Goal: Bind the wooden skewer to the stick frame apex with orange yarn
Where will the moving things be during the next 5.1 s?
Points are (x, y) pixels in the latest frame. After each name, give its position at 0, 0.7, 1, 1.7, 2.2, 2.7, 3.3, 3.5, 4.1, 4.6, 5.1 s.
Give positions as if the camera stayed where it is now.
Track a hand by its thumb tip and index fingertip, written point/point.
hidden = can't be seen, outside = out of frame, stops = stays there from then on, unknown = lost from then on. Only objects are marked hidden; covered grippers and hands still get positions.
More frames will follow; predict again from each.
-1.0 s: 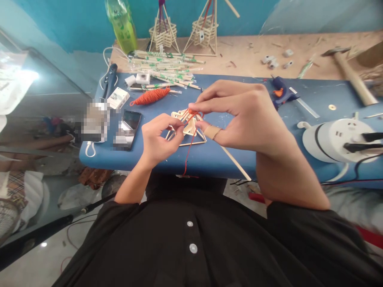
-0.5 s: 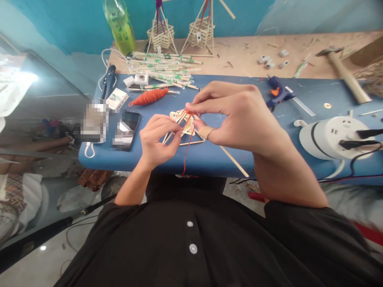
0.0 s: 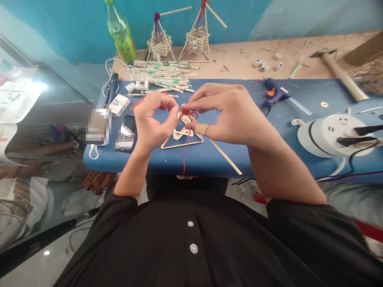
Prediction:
orange yarn strand: (187, 143) (187, 140) (185, 146) (186, 151) (181, 156) (195, 191) (187, 178) (180, 181) (187, 183) (186, 185) (190, 181)
left hand: (176, 108)/(177, 112) (170, 134)/(173, 133) (172, 135)/(172, 131) (193, 194)/(201, 187) (186, 189)/(184, 187) (188, 192)/(192, 183) (200, 211)/(200, 212) (197, 211)/(198, 211) (199, 207)/(202, 205) (202, 213)/(206, 209) (214, 210)/(212, 194)
right hand: (186, 121)/(183, 115) (185, 146)/(182, 145) (184, 161)/(182, 164) (184, 194)/(185, 196) (207, 208)/(203, 208) (238, 215)/(236, 217) (222, 220)/(215, 218) (225, 215)/(222, 212) (210, 234)/(208, 230) (218, 210)/(212, 202) (209, 203)/(205, 197)

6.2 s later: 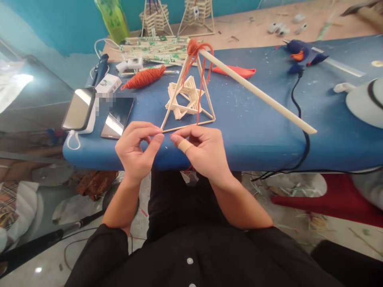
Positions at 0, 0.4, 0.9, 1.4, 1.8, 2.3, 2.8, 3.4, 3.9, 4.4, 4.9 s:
orange yarn strand: (199, 112) (204, 108) (198, 103) (199, 131) (201, 112) (202, 102) (204, 81) (203, 82) (205, 94) (200, 91) (203, 90)
left hand: (162, 134)/(160, 132) (188, 127)/(169, 91) (181, 118)/(173, 100) (178, 120)/(172, 99) (179, 121)/(172, 100) (178, 122)/(173, 99) (177, 124)/(175, 98) (178, 117)/(173, 93) (175, 116)/(169, 93) (183, 114)/(171, 99) (186, 114)/(172, 100)
right hand: (172, 136)/(171, 140) (207, 124)/(200, 123) (189, 126)/(182, 126) (216, 118)/(210, 116) (208, 120)/(200, 118) (206, 112)/(198, 116) (191, 110)/(187, 109) (184, 106)/(180, 102) (211, 117)/(206, 120) (199, 110)/(191, 114) (195, 110)/(186, 114)

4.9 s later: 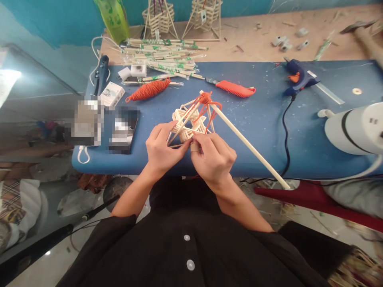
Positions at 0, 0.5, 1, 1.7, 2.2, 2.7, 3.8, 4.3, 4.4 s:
orange yarn strand: (209, 120) (205, 116) (206, 117) (207, 117) (208, 116) (210, 114) (212, 113) stops
right hand: (201, 136)/(192, 139) (201, 138)/(191, 137) (200, 134)/(193, 137) (200, 137)/(194, 136) (198, 134)/(191, 131) (195, 135)/(185, 131) (192, 133)/(186, 131) (196, 134)/(187, 127) (196, 133)/(187, 131)

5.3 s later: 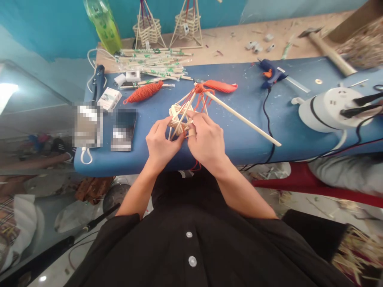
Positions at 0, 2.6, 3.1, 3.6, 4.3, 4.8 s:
orange yarn strand: (203, 103) hidden hidden (212, 79) (201, 97) (197, 74)

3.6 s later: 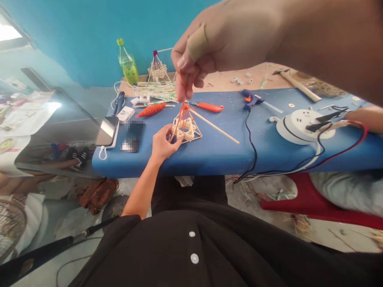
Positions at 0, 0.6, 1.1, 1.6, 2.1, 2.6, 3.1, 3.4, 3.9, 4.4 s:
orange yarn strand: (185, 100) (189, 111) (183, 98) (186, 93) (182, 95) stops
right hand: (168, 67)/(178, 77) (198, 105)/(198, 106) (182, 103)/(197, 96) (191, 103)/(196, 96) (192, 102)/(196, 88) (190, 104)/(195, 91) stops

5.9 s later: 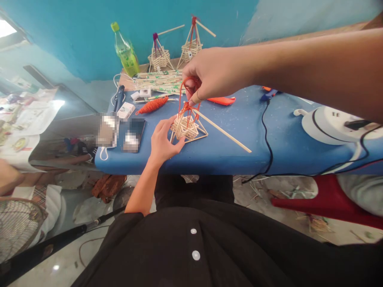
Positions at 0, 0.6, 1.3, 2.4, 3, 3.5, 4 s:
left hand: (181, 137)/(178, 117) (192, 134)/(174, 116) (183, 132)/(176, 113) (184, 126)/(182, 124) (186, 131)/(186, 124) stops

